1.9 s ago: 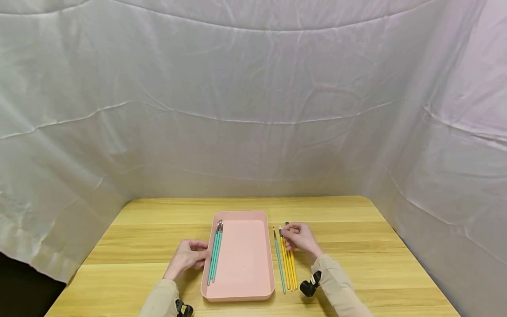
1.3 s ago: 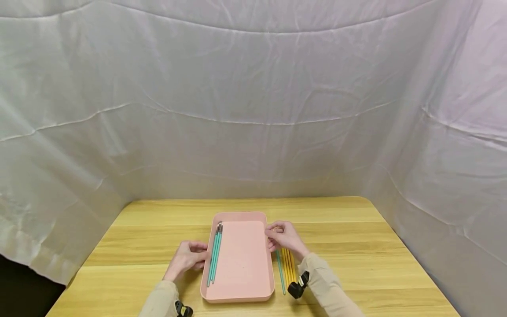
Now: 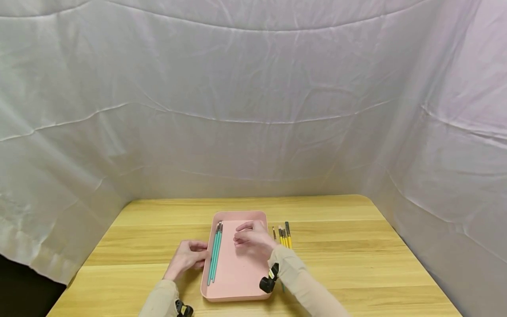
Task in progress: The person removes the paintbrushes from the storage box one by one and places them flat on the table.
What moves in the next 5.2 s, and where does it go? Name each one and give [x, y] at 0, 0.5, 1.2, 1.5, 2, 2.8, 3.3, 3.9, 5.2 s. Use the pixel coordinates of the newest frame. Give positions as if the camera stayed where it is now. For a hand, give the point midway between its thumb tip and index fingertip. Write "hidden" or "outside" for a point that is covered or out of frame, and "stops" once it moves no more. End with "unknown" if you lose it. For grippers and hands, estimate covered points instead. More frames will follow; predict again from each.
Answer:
right hand: [237, 233] [231, 236] [223, 244] [222, 248] stops

